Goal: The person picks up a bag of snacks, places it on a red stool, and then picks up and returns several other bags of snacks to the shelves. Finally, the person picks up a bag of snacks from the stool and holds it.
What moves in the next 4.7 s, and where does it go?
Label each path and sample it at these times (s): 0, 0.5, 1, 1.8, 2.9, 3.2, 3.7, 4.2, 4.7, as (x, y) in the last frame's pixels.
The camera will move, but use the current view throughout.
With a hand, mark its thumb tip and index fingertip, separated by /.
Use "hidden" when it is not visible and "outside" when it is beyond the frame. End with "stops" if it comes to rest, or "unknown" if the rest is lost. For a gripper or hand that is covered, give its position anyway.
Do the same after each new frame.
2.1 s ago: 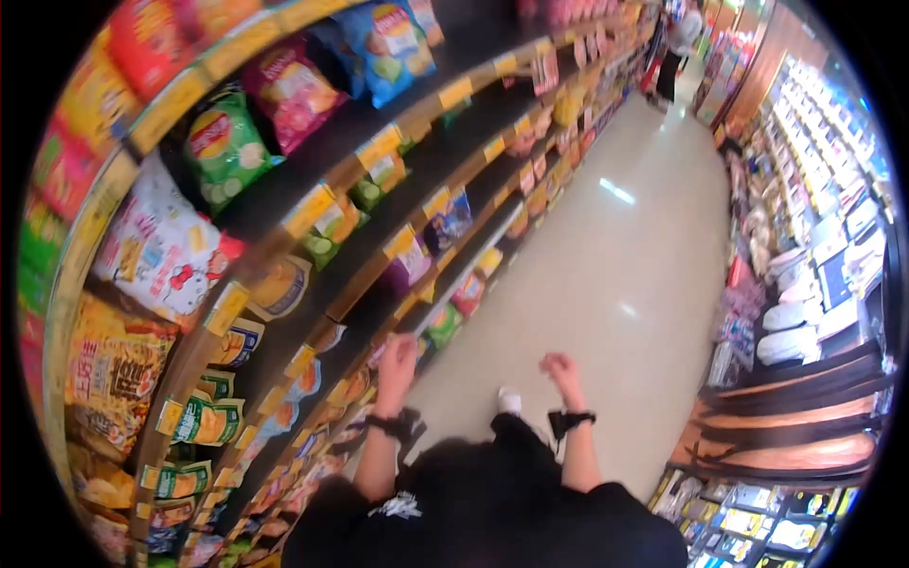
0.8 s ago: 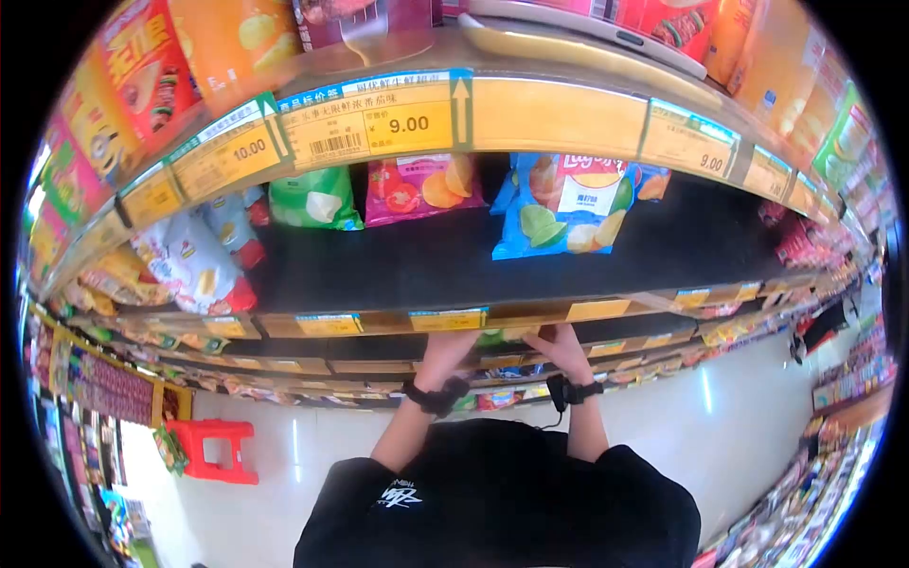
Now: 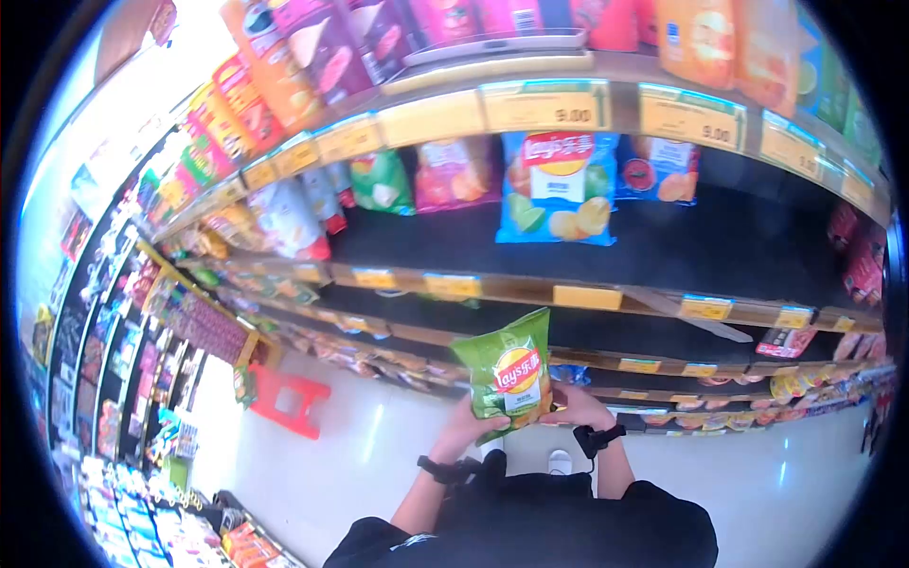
green Lay's chip bag: (508, 373) (359, 405) (281, 465) (220, 429) (220, 377) (228, 375) (239, 375) (231, 369) (205, 361)
left hand: (505, 417)/(497, 390) (359, 446)/(354, 425) (287, 486)/(286, 477) (227, 446)/(228, 442) (213, 397)/(217, 395) (221, 394)/(225, 393) (234, 392)/(237, 392) (227, 381)/(233, 382) (204, 368)/(210, 364)
right hand: (541, 417)/(534, 384) (399, 437)/(393, 409) (312, 463)/(303, 450) (216, 412)/(217, 407) (225, 356)/(229, 357) (233, 357)/(237, 356) (243, 360)/(248, 361) (232, 363)/(234, 361) (206, 357)/(208, 354)

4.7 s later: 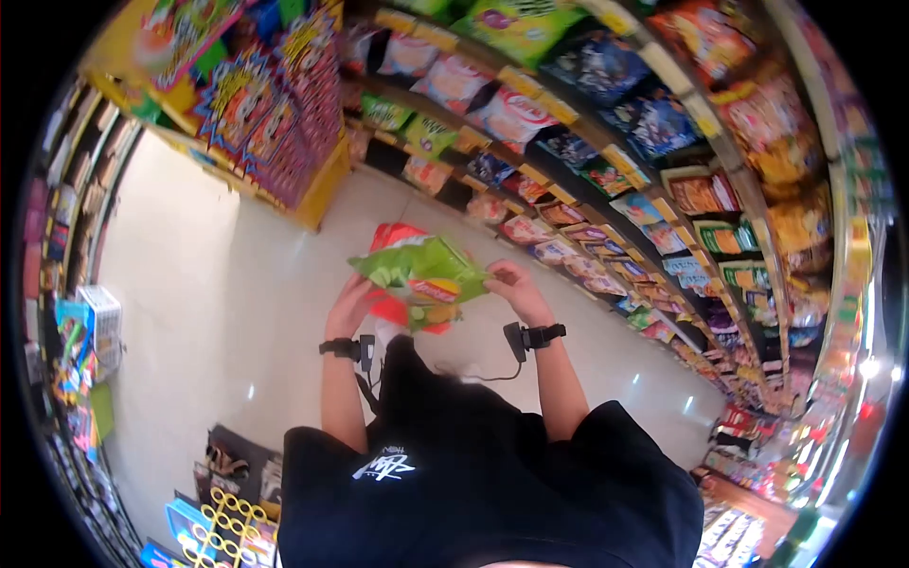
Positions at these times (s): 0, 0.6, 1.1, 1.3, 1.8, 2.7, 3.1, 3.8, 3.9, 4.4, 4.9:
green Lay's chip bag: (423, 273) (628, 373) (672, 440) (682, 431) (721, 404) (745, 384) (764, 347) hidden hidden hidden (765, 327)
left hand: (372, 282)/(374, 260) (571, 347)/(573, 345) (655, 408)/(650, 410) (662, 400)/(659, 403) (703, 395)/(706, 387) (733, 378)/(730, 373) (753, 347)/(753, 340) (753, 320)/(749, 315) (753, 320)/(750, 315) (756, 338)/(756, 334) (734, 370)/(732, 367)
right hand: (487, 280)/(487, 271) (664, 393)/(663, 389) (677, 465)/(678, 465) (690, 456)/(690, 456) (728, 423)/(728, 422) (752, 395)/(750, 394) (774, 345)/(772, 345) (771, 320)/(771, 320) (770, 320)/(770, 320) (765, 331)/(766, 331) (752, 360)/(752, 360)

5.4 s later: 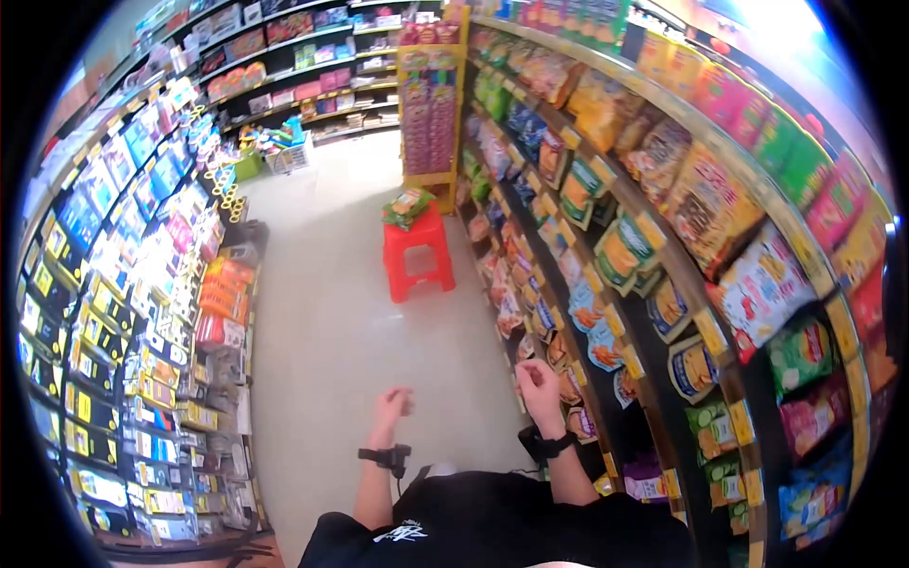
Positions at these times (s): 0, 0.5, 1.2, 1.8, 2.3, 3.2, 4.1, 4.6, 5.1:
green Lay's chip bag: (408, 206) (408, 206) (408, 206) (410, 206) (411, 199) (442, 284) (498, 423) (547, 503) outside
left hand: (406, 388)/(412, 389) (339, 347)/(347, 350) (349, 215)/(360, 226) (380, 209)/(381, 218) (385, 201)/(387, 207) (424, 262)/(426, 266) (485, 380)/(490, 388) (536, 452)/(536, 457) (584, 562)/(602, 557)
right hand: (521, 368)/(520, 367) (444, 276)/(444, 278) (445, 186)/(444, 190) (424, 200)/(430, 209) (422, 189)/(427, 198) (444, 288)/(457, 296) (500, 442)/(514, 464) (550, 526)/(558, 540) outside

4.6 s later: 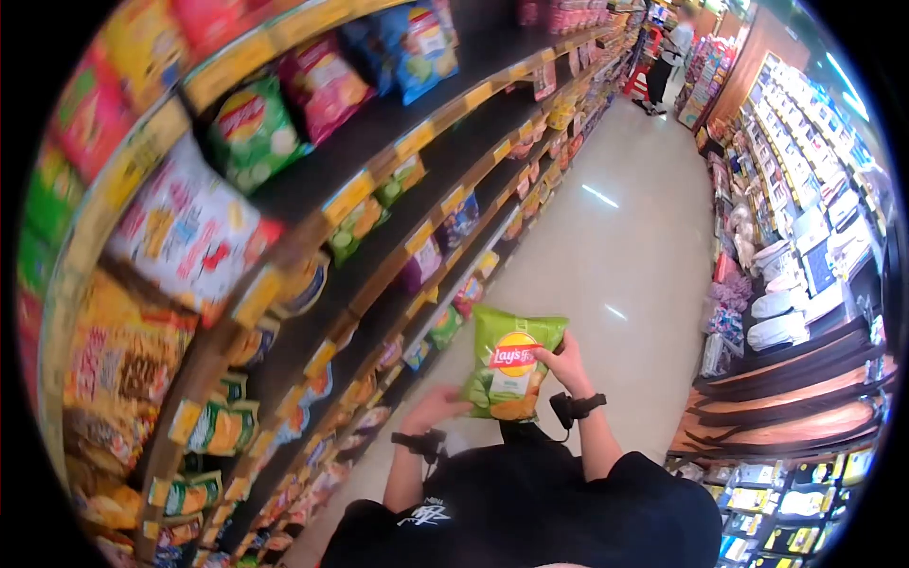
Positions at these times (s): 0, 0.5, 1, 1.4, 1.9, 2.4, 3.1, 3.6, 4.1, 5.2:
green Lay's chip bag: (511, 362) (575, 237) (482, 141) (460, 137) (449, 137) stops
left hand: (470, 404)/(471, 399) (543, 283)/(524, 266) (475, 188)/(451, 179) (451, 160)/(430, 159) (489, 204)/(483, 205) (515, 298)/(509, 299) (603, 476)/(598, 474) (519, 549)/(516, 543) outside outside
right hand: (535, 345)/(540, 325) (586, 229)/(589, 220) (486, 121)/(485, 117) (456, 114)/(451, 110) (481, 123)/(478, 119) (652, 67)/(651, 50) (536, 415)/(529, 418) (388, 495)/(386, 493) (343, 560)/(341, 557) outside

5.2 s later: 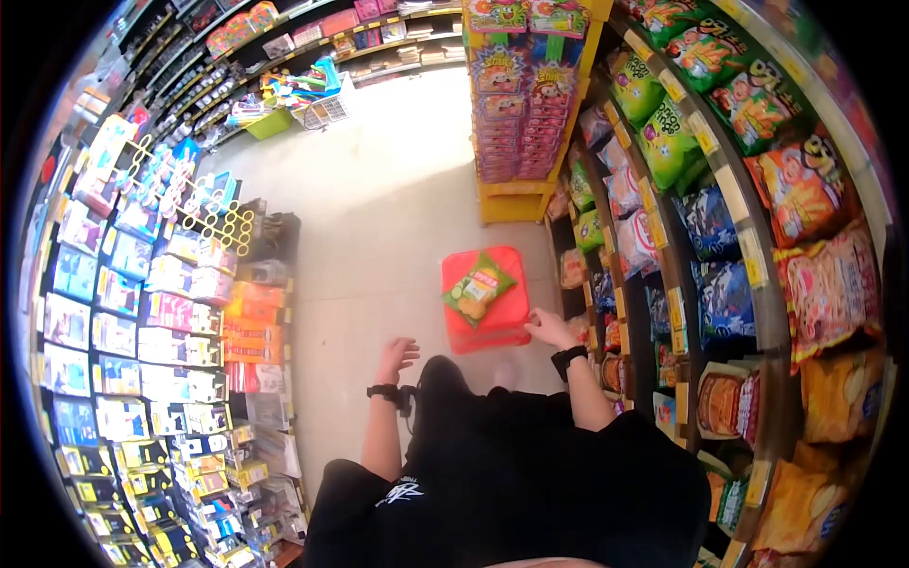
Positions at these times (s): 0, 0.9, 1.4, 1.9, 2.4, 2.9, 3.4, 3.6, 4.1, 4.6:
green Lay's chip bag: (479, 288) (474, 286) (455, 279) (456, 322) (414, 497) (383, 564) (460, 539) (508, 536) (561, 554) outside
left hand: (408, 336)/(414, 338) (449, 291)/(452, 290) (433, 268)/(438, 270) (441, 284)/(450, 287) (434, 457)/(431, 457) (427, 538)/(424, 537) (497, 494)/(499, 500) (541, 478)/(541, 489) (592, 516)/(590, 525) outside
right hand: (526, 324)/(532, 315) (494, 264)/(496, 270) (481, 279)/(486, 285) (486, 360)/(490, 358) (429, 533)/(433, 530) outside outside/(460, 565) outside/(503, 564) outside outside

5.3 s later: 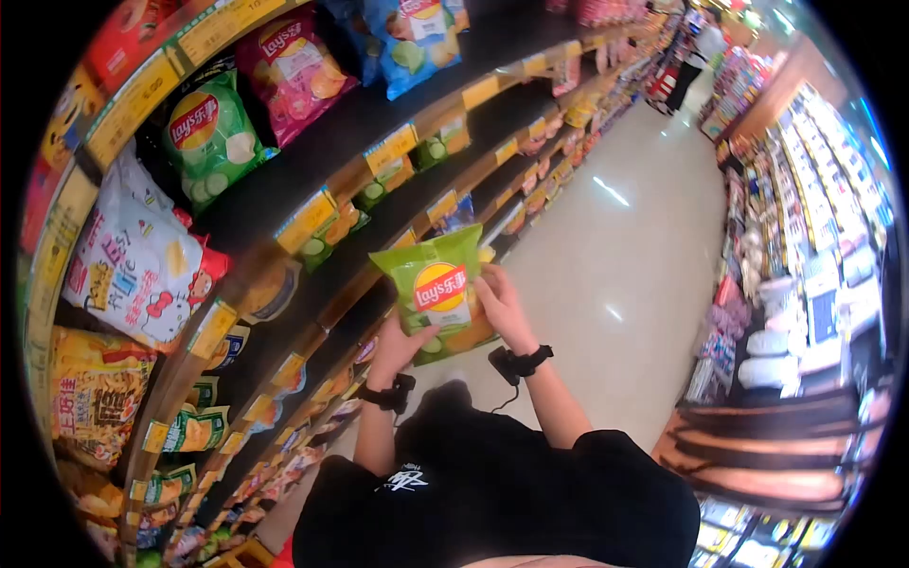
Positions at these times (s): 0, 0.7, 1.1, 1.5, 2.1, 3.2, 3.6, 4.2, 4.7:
green Lay's chip bag: (439, 294) (408, 176) (411, 174) (406, 185) stops
left hand: (435, 324)/(419, 295) (392, 193)/(357, 193) (397, 196)/(363, 196) (376, 218)/(365, 222) (352, 251)/(351, 249) (461, 371)/(458, 370) (433, 395)/(431, 394) (394, 482)/(398, 475) (453, 318)/(451, 316)
right hand: (477, 279)/(480, 263) (432, 165)/(425, 144) (431, 168)/(424, 153) (434, 172)/(433, 169) (449, 169)/(444, 166) (575, 284)/(568, 284) (578, 296)/(573, 295) (465, 294)/(461, 294) (496, 194)/(491, 186)

